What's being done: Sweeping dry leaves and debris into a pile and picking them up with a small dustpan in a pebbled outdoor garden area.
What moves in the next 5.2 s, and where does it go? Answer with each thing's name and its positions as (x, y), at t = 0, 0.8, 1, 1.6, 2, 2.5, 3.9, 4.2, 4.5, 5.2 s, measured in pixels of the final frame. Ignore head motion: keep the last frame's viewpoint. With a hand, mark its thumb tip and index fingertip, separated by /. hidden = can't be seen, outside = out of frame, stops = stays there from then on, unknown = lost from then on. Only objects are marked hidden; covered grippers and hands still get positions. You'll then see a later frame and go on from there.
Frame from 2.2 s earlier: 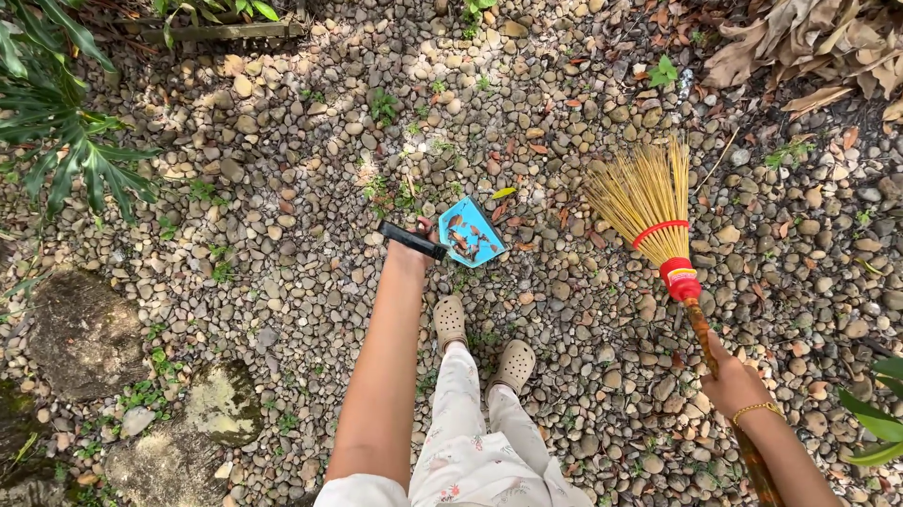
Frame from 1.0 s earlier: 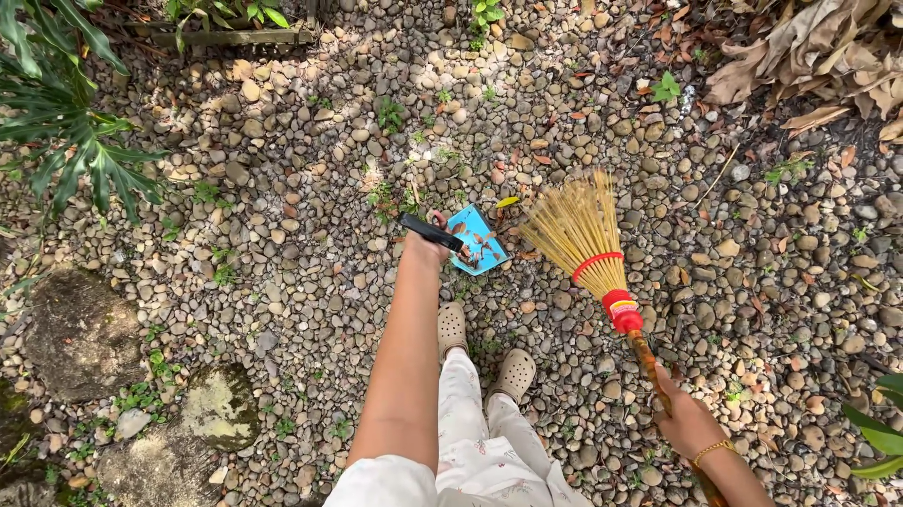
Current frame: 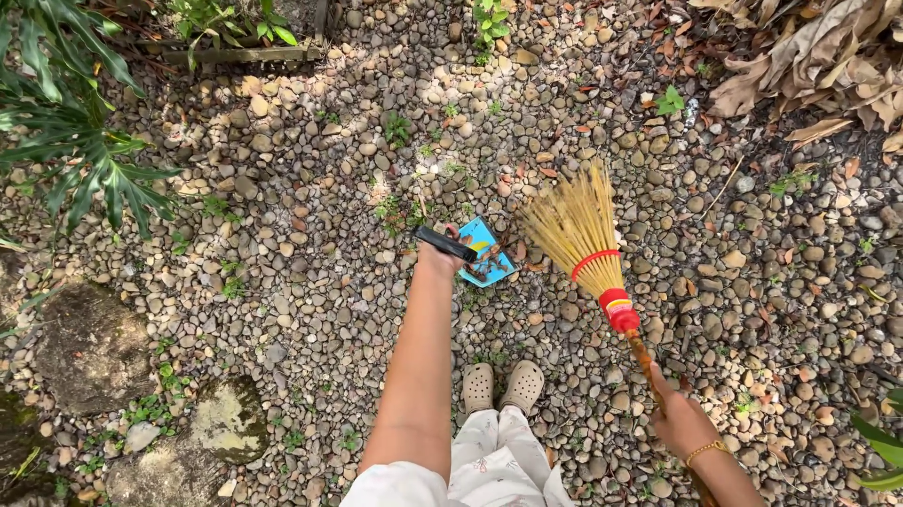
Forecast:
straw broom with red collar: (608, 286) (614, 296) (611, 305) (607, 265) (614, 203) (616, 254) (566, 255) (597, 285) (631, 258) (623, 296)
left hand: (427, 235)/(444, 230) (436, 229)/(446, 225) (433, 226)/(446, 224) (435, 232)/(453, 232) (441, 240)/(448, 238) (441, 236)/(451, 239) (428, 244)/(431, 246) (444, 247)/(443, 245) stops
right hand: (661, 420)/(654, 363) (658, 430)/(656, 380) (646, 430)/(644, 378) (649, 390)/(647, 338) (643, 291)/(647, 251) (679, 373)/(666, 321) (617, 346)/(603, 300) (659, 405)/(647, 355) (671, 374)/(665, 325) (669, 428)/(668, 374)

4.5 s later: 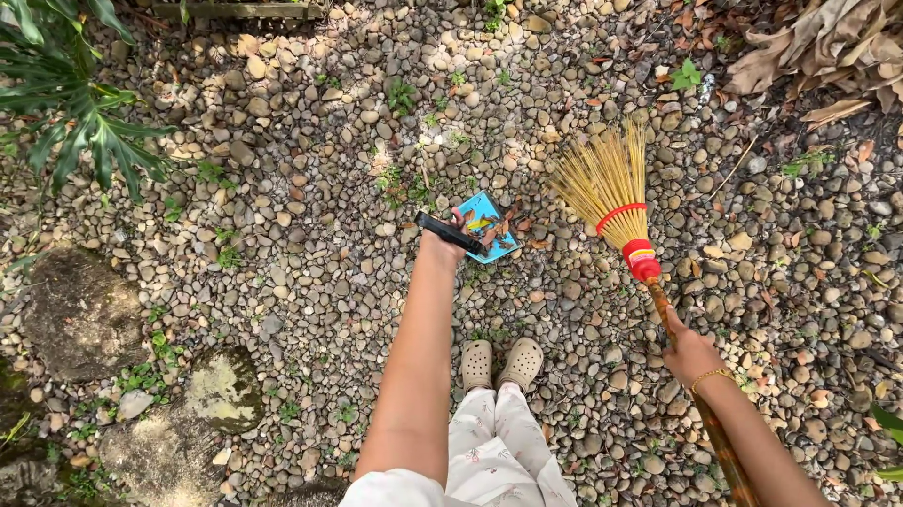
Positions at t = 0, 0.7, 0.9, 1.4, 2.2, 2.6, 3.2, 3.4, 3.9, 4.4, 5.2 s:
straw broom with red collar: (634, 239) (625, 277) (615, 294) (613, 271) (617, 272) (589, 277) (617, 260) (602, 259) (604, 270) (565, 275) (566, 287)
left hand: (441, 223)/(443, 228) (439, 224)/(444, 229) (445, 221)/(449, 224) (439, 214)/(456, 218) (448, 213)/(460, 213) (445, 207)/(459, 212) (433, 254)/(431, 253) (427, 240)/(426, 246) (427, 233)/(432, 235) (438, 231)/(440, 235) (441, 225)/(458, 223)
right hand: (670, 355)/(667, 306) (667, 408)/(668, 356) (658, 412)/(654, 363) (666, 410)/(658, 354) (665, 400)/(663, 349) (639, 389)/(630, 338) (660, 389)/(659, 336) (645, 375)/(642, 327) (652, 407)/(650, 349) (619, 384)/(605, 334) (619, 410)/(609, 358)

